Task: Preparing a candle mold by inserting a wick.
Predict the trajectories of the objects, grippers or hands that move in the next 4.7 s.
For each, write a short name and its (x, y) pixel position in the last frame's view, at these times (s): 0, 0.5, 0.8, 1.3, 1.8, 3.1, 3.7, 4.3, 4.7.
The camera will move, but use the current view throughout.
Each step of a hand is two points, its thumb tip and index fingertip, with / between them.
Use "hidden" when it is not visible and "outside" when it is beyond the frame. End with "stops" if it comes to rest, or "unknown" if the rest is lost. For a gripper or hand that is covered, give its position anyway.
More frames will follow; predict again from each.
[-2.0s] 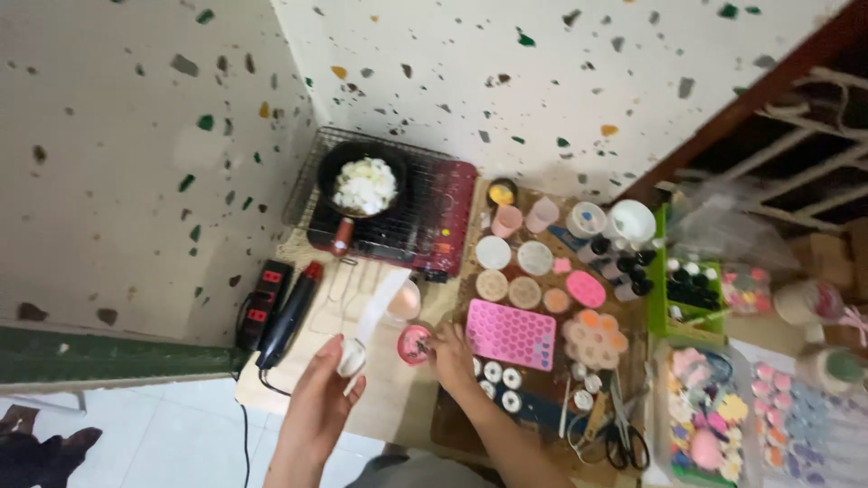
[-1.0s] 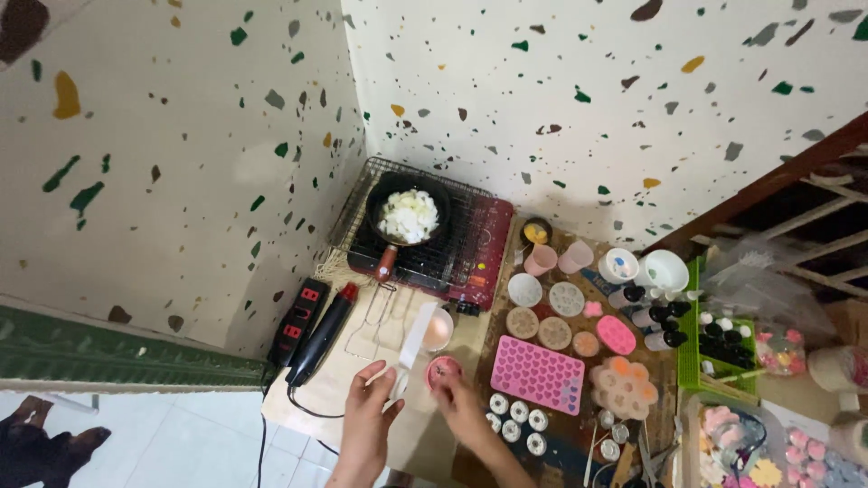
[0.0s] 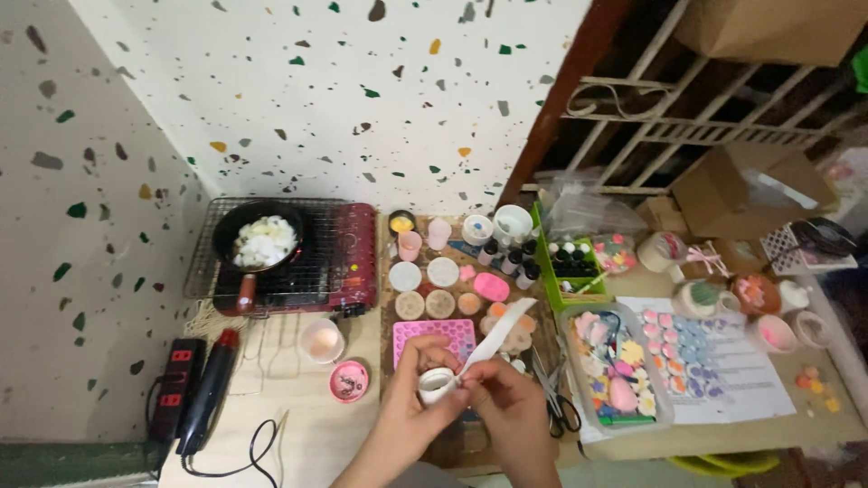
white roll of adhesive dots with trailing strip: (437, 386) (437, 388) (439, 389) (441, 393) (447, 395) (376, 401) (365, 424) (431, 426) (434, 416)
small metal tealight cup: (501, 355) (501, 355) (501, 355) (501, 355) (501, 355) (501, 355) (497, 362) (461, 402) (462, 409)
small metal wick tab: (461, 381) (480, 374) (477, 371) (472, 365) (476, 367) hidden hidden hidden hidden
left hand: (453, 392)/(447, 345) (455, 403)/(439, 336) (456, 407)/(438, 341) (464, 412)/(437, 348) (467, 415)/(437, 338) (372, 360)/(391, 385) (370, 404)/(374, 390) (453, 435)/(469, 385) (453, 450)/(474, 390)
right hand: (467, 386)/(467, 383) (486, 380)/(487, 375) (482, 378)/(487, 371) (470, 372)/(482, 366) (479, 374)/(488, 365) (534, 386)/(532, 389) (498, 362)/(495, 362) (484, 442)/(490, 440) (472, 422)/(477, 411)

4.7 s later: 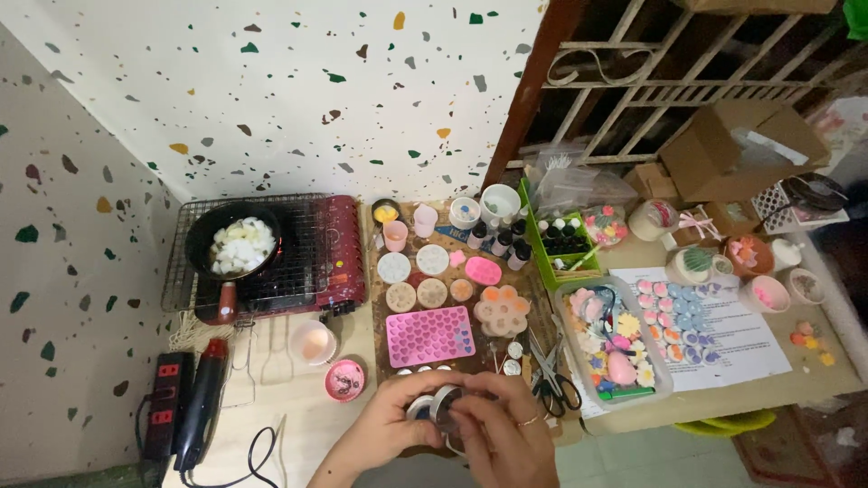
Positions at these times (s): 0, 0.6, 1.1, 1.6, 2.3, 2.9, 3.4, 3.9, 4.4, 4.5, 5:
white roll of adhesive dots with trailing strip: (422, 411) (430, 422) (434, 417) (436, 414) (426, 420) (388, 391) (301, 399) (226, 408) (223, 416) (227, 415) (236, 408)
small metal tealight cup: (446, 405) (447, 383) (453, 365) (456, 360) (464, 380) (500, 349) (463, 377) (457, 369) stops
small metal wick tab: hidden hidden hidden hidden (463, 380) (500, 349) (463, 377) (457, 369) stops
left hand: (443, 444)/(461, 381) (445, 416)/(443, 386) (443, 381)/(445, 385) (443, 370)/(448, 372) (443, 380)/(460, 375) (394, 348)/(411, 351) (289, 396)/(303, 371) (204, 409)/(221, 387) (192, 418)/(219, 396) (193, 420)/(223, 398) (209, 413)/(229, 392)
right hand: (460, 415)/(464, 404) (455, 394)/(462, 383) (453, 378)/(463, 367) (456, 375)/(461, 363) (451, 399)/(467, 358) (484, 361)/(498, 330) (462, 392)/(475, 365) (454, 397)/(473, 379) (346, 380)/(347, 372) (349, 374)/(346, 370) (342, 381)/(346, 372)

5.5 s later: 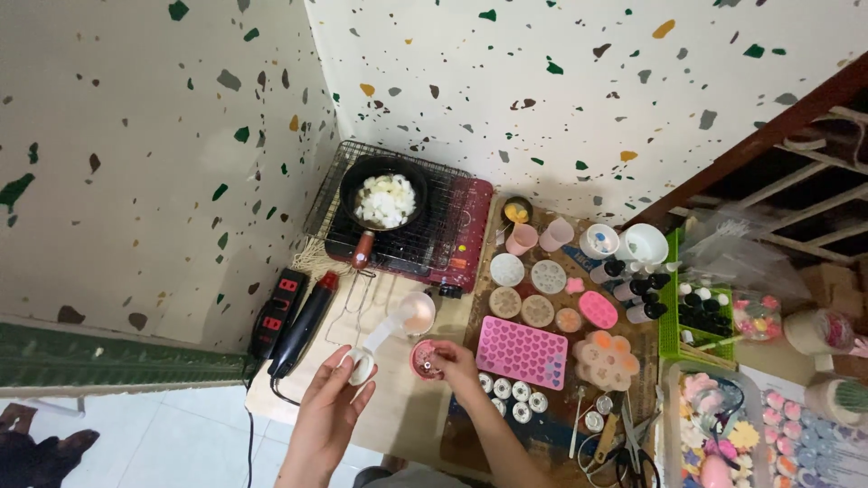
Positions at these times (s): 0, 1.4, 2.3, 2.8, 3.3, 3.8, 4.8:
white roll of adhesive dots with trailing strip: (359, 366) (625, 424) (625, 450) (628, 475) (615, 471) (590, 455) (542, 469)
small metal tealight cup: (594, 422) hidden hidden hidden hidden hidden (609, 430)
small metal wick tab: (429, 363) (663, 447) (691, 452) (694, 461) (677, 458) hidden hidden
left hand: (345, 363)/(354, 351) (656, 446)/(648, 372) (642, 474)/(632, 385) outside/(643, 407) outside/(632, 393) (606, 481)/(610, 398) (552, 460)/(554, 428)
right hand: (432, 356)/(429, 346) (662, 449)/(661, 440) (670, 453)/(688, 447) (671, 459)/(691, 458) (672, 457)/(662, 444) (682, 459)/(659, 431) (611, 459)/(597, 445)

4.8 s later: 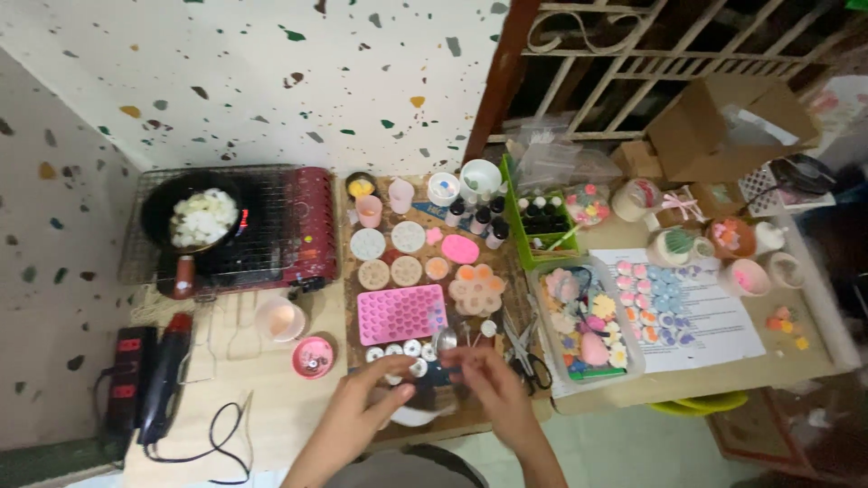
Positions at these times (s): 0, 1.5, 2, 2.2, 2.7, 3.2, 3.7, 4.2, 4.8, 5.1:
white roll of adhesive dots with trailing strip: (401, 403) (392, 422) (380, 409) (384, 407) (349, 361) (269, 373) (226, 374) (218, 398) (227, 404) (286, 397)
small metal tealight cup: (445, 343) (418, 368) (419, 368) (424, 369) (490, 320) (440, 365) (433, 362) stops
small metal wick tab: hidden hidden (417, 368) (421, 368) (490, 320) (440, 365) (434, 361) (434, 361) (434, 361) hidden
left hand: (406, 391)/(406, 363) (415, 382)/(427, 378) (399, 369)/(417, 371) (403, 367)/(421, 376) (336, 333)/(360, 332) (252, 363)/(269, 344) (205, 373)/(218, 357) (209, 399)/(213, 382) (217, 390)/(222, 373) (292, 370)/(298, 359)
right hand: (467, 367)/(456, 361) (422, 381)/(428, 367) (424, 395)/(433, 345) (419, 394)/(428, 348) (475, 333)/(494, 313) (435, 377)/(448, 357) (358, 370)/(359, 363) (320, 365)/(321, 354) (309, 362)/(310, 354) (301, 368)/(304, 362)

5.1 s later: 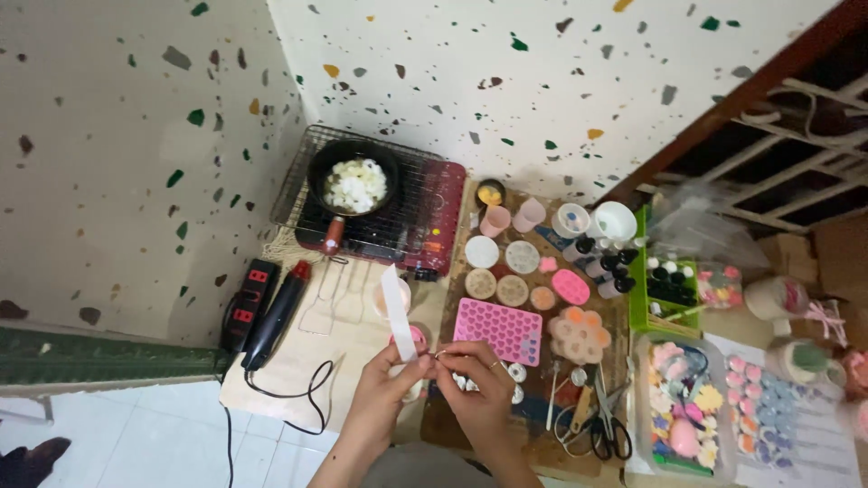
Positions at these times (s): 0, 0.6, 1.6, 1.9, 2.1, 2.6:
white roll of adhesive dots with trailing strip: (410, 382) (475, 386) (540, 416) (536, 406) (540, 413) (543, 411)
small metal wick tab: (435, 357) (508, 387) (573, 404) (592, 409) (581, 410) (597, 413)
left hand: (423, 359)/(425, 348) (504, 384)/(503, 370) (581, 423)/(583, 375) (557, 416)/(550, 349) (561, 424)/(554, 355) (548, 415)/(549, 350)
right hand: (439, 363)/(446, 360) (515, 391)/(520, 379) (560, 425)/(556, 413) (601, 423)/(595, 408) (590, 424)/(587, 408) (608, 425)/(605, 411)

